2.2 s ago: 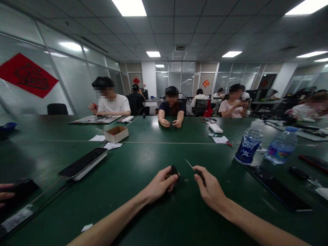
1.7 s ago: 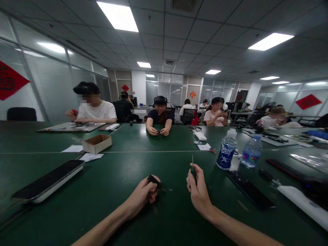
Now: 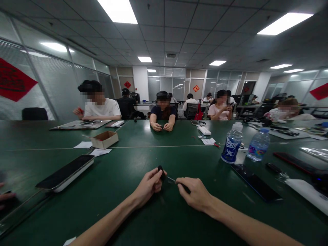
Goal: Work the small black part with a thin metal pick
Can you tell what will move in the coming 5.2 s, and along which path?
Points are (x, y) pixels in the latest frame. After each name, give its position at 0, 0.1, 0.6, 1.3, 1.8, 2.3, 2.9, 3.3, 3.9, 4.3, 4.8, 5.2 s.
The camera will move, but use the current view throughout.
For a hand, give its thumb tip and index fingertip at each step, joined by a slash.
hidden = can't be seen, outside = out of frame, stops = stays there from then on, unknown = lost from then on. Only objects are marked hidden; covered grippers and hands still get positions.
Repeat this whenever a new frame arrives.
left hand: (162, 171)/(166, 174) (161, 171)/(165, 174) (162, 171)/(166, 175) (160, 170)/(165, 173) (161, 171)/(164, 168) (162, 173)/(165, 170) (161, 173)/(165, 171) (163, 175)/(167, 173) (162, 174)/(165, 168) (162, 173)/(165, 171) (160, 171)/(163, 166) (163, 173)/(166, 173)
right hand: (180, 186)/(176, 185) (180, 186)/(176, 185) (179, 187)/(174, 185) (180, 185)/(175, 181) (179, 187)/(175, 184) (179, 187)/(174, 185) (179, 187)/(175, 184) (181, 179)/(177, 176) (178, 185)/(174, 183) (179, 186)/(174, 182) (179, 182)/(174, 179) (179, 182)/(175, 179)

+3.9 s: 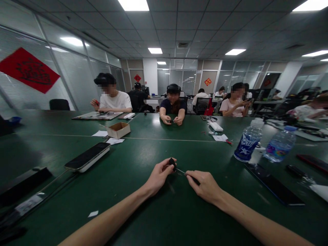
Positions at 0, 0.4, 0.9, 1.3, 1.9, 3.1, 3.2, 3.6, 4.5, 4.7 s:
small black part: (173, 165) (172, 164) (171, 165) (175, 166) (175, 176) (173, 166) (171, 165) (170, 163) stops
left hand: (174, 165)/(177, 160) (174, 165)/(177, 162) (171, 162)/(174, 158) (175, 164)/(177, 165) (185, 178)/(183, 178) (177, 165)/(179, 172) (175, 164)/(177, 171) (172, 162)/(175, 167) (172, 161)/(176, 164) (173, 162)/(177, 164)

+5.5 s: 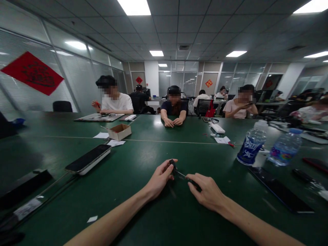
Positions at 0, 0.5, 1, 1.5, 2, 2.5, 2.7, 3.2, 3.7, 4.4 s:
thin metal pick with dark handle: (189, 180) (189, 180) (191, 178) (190, 180) (191, 180) (190, 181) (190, 181) (197, 171) (190, 179) (191, 179)
left hand: (173, 165)/(177, 161) (174, 166)/(177, 163) (175, 169)/(178, 166) (172, 165)/(176, 160) (175, 167)/(178, 165) (173, 165)/(176, 162) (174, 166)/(177, 162) (177, 168)/(180, 168) (174, 165)/(178, 164) (172, 164)/(175, 160)
right hand: (191, 185)/(186, 179) (191, 185)/(186, 178) (193, 181)/(188, 173) (191, 183)/(187, 180) (192, 183)/(187, 178) (191, 184)/(186, 181) (191, 184)/(186, 180) (197, 173)/(192, 170) (191, 182)/(188, 180) (191, 181)/(187, 179)

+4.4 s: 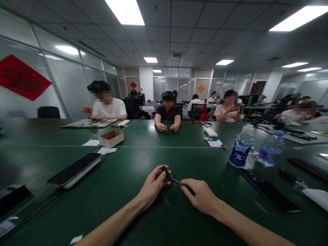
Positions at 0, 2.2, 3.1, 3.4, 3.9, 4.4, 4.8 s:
small black part: (166, 173) (167, 174) (166, 172) (167, 174) (172, 182) (165, 174) (166, 174)
thin metal pick with dark handle: (183, 184) (184, 207) (183, 182) (184, 184) (188, 174) (183, 184) (183, 185)
left hand: (165, 171)/(168, 166) (168, 172)/(170, 169) (166, 172)/(169, 169) (168, 174)/(170, 171) (173, 181)/(176, 180) (165, 172)/(168, 168) (166, 174)/(169, 169)
right hand: (184, 187)/(180, 185) (182, 242)/(183, 225) (185, 185)/(181, 185) (186, 187)/(181, 187) (189, 180)/(184, 173) (185, 189)/(180, 186) (186, 188)/(180, 184)

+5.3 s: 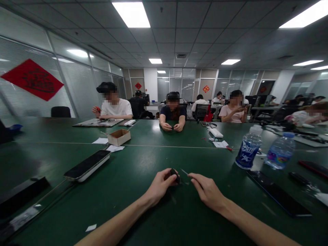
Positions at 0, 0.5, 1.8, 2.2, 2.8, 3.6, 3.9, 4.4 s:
thin metal pick with dark handle: (193, 178) (190, 181) hidden outside (198, 171) (188, 183) stops
left hand: (178, 174)/(181, 174) (174, 171)/(176, 167) (177, 173)/(179, 172) (177, 173)/(179, 171) (176, 171)/(179, 171) (175, 171)/(177, 168) (175, 171)/(178, 168) (178, 174)/(180, 170)

